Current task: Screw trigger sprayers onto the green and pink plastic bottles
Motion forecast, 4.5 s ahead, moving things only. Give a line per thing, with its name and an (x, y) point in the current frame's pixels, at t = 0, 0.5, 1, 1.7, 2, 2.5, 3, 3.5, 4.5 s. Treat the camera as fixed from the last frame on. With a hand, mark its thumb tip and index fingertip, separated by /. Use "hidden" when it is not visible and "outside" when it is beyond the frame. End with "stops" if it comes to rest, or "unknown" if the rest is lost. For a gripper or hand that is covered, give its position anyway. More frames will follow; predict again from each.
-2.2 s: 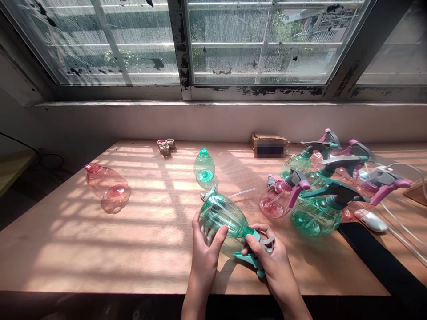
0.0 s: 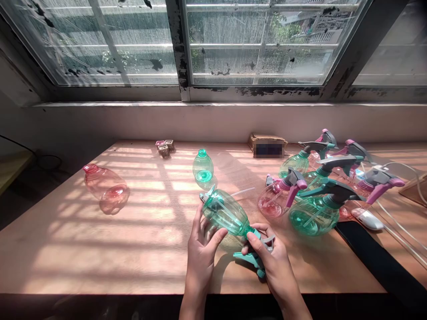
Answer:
green plastic bottle: (226, 213) (228, 213) (223, 220) (225, 219) (223, 220) (226, 216) (222, 222) (224, 216) (223, 218)
left hand: (225, 226)/(204, 201) (225, 227)/(205, 204) (221, 224)/(203, 213) (218, 224)/(204, 213) (218, 223)/(203, 216) (218, 221)/(202, 207) (208, 221)/(202, 215) (216, 220)/(204, 206) (215, 219)/(205, 207)

